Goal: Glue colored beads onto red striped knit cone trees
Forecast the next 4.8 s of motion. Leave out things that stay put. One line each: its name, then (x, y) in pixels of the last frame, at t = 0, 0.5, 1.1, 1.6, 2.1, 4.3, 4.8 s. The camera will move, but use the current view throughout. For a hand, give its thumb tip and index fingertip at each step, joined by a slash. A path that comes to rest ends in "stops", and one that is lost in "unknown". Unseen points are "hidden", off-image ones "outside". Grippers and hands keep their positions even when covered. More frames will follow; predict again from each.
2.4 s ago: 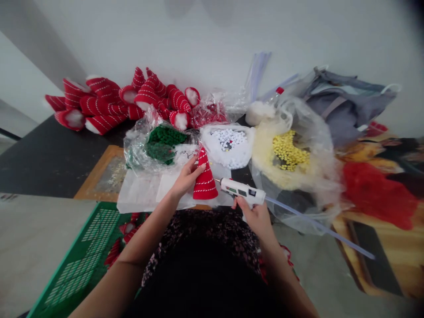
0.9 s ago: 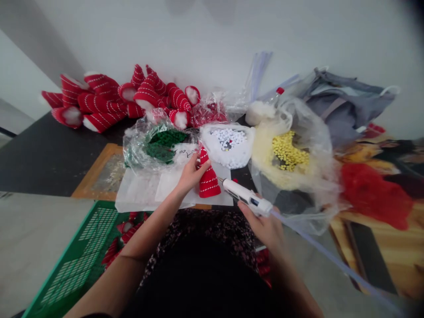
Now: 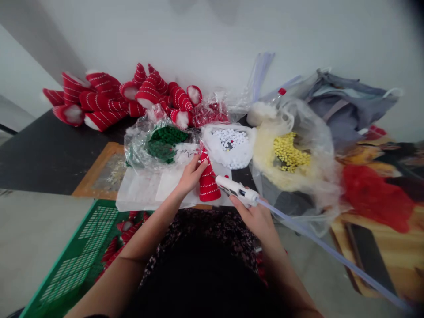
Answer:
red striped knit cone tree: (208, 179) (206, 182) (205, 182) (205, 183) (206, 184) (189, 177) (189, 179)
white hot glue gun: (238, 191) (241, 187) (245, 186) (239, 187) (237, 187) (232, 182) (229, 180)
left hand: (208, 161)/(207, 162) (204, 162)/(207, 159) (203, 165)/(203, 158) (204, 170)/(210, 162) (204, 170)/(209, 160) (183, 163)/(187, 156) (186, 163)/(189, 160)
right hand: (232, 196)/(231, 196) (233, 191)/(231, 197) (235, 192)/(233, 190) (230, 191)/(228, 191) (228, 192)/(227, 192) (231, 174)/(235, 180) (209, 166)/(206, 169)

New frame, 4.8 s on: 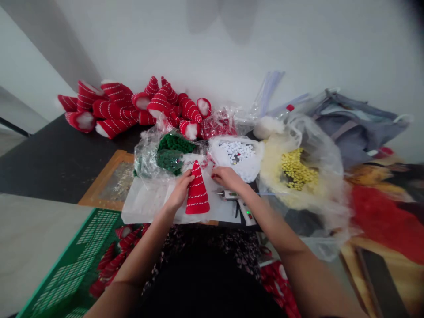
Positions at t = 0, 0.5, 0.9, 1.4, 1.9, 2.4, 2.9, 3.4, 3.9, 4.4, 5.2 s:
small white bead: hidden hidden hidden hidden hidden (238, 157) (205, 194) stops
small yellow bead: hidden hidden hidden hidden hidden hidden hidden hidden hidden (225, 166) (195, 198)
right hand: (216, 178)/(213, 181) (208, 186)/(208, 185) (211, 183)/(210, 184) (206, 187)/(201, 190) (236, 159)/(231, 160) (236, 159)/(235, 158) (209, 196)/(206, 198) (226, 181)/(223, 182) (238, 163)/(233, 163) (224, 167)/(223, 164) (196, 159)/(189, 159)

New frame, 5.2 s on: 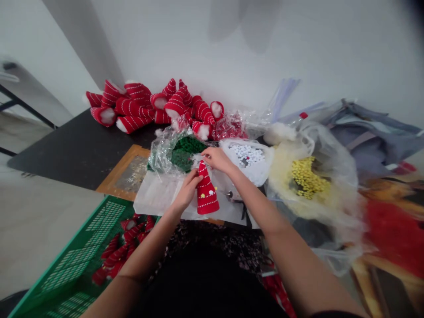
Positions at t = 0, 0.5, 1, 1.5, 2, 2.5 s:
right hand: (205, 158)/(199, 157) (194, 166)/(188, 163) (203, 159)/(200, 158) (215, 181)/(213, 181) (217, 170)/(214, 169) (217, 164)/(214, 164)

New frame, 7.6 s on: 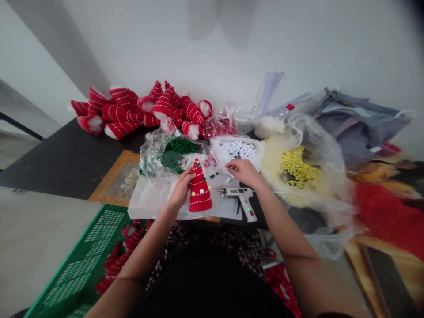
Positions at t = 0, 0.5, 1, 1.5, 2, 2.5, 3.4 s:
small white bead: (202, 191) (201, 191) (203, 192) (207, 195) stops
small yellow bead: hidden hidden hidden (257, 156) (204, 175) stops
left hand: (196, 175)/(196, 169) (195, 174)/(195, 170) (198, 175)/(198, 171) (201, 178)/(201, 175) stops
right hand: (228, 169)/(224, 169) (226, 167)/(221, 168) (288, 172)/(284, 172) (257, 160)/(258, 157) (208, 175)/(204, 179) (208, 176)/(200, 180) (206, 169)/(203, 175)

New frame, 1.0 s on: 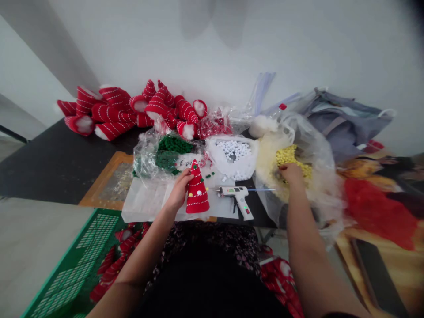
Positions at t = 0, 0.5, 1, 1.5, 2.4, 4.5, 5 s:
white hot glue gun: (237, 194) (237, 194) (237, 194) (237, 194) (237, 194) (255, 184) (254, 190)
red striped knit cone tree: (113, 129) (113, 129) (113, 129) (113, 129) (113, 129) (84, 154) (153, 215)
small yellow bead: hidden (253, 155) (201, 175) (200, 175) (200, 172) hidden hidden
left hand: (194, 176)/(194, 172) (198, 178)/(198, 175) (199, 179)/(200, 176) (200, 178)/(200, 176) (199, 180)/(200, 176) (85, 165)/(88, 164) (143, 205)/(172, 193)
right hand: (282, 171)/(279, 171) (253, 159)/(253, 156) (205, 176)/(200, 179) (204, 176)/(197, 180) (202, 170)/(199, 176) (242, 196)/(251, 198) (239, 198)/(238, 200)

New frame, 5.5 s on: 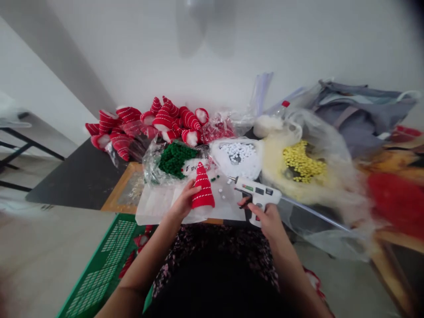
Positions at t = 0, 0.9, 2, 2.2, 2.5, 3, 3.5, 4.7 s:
white hot glue gun: (258, 193) (248, 197) (241, 209) (244, 206) (238, 202) (237, 204) (240, 199) (236, 211)
left hand: (201, 187)/(201, 180) (208, 182)/(202, 168) (206, 181)/(198, 169) (203, 179)/(198, 170) (204, 180)/(200, 172) (203, 180)/(200, 173) (199, 180)/(202, 177) (213, 182)/(210, 177)
right hand: (247, 201)/(243, 199) (239, 206)/(236, 211) (238, 215)/(239, 220) (241, 213)/(239, 213) (234, 208)/(233, 216) (234, 211)/(235, 213) (237, 204)/(235, 218) (233, 217)/(231, 216)

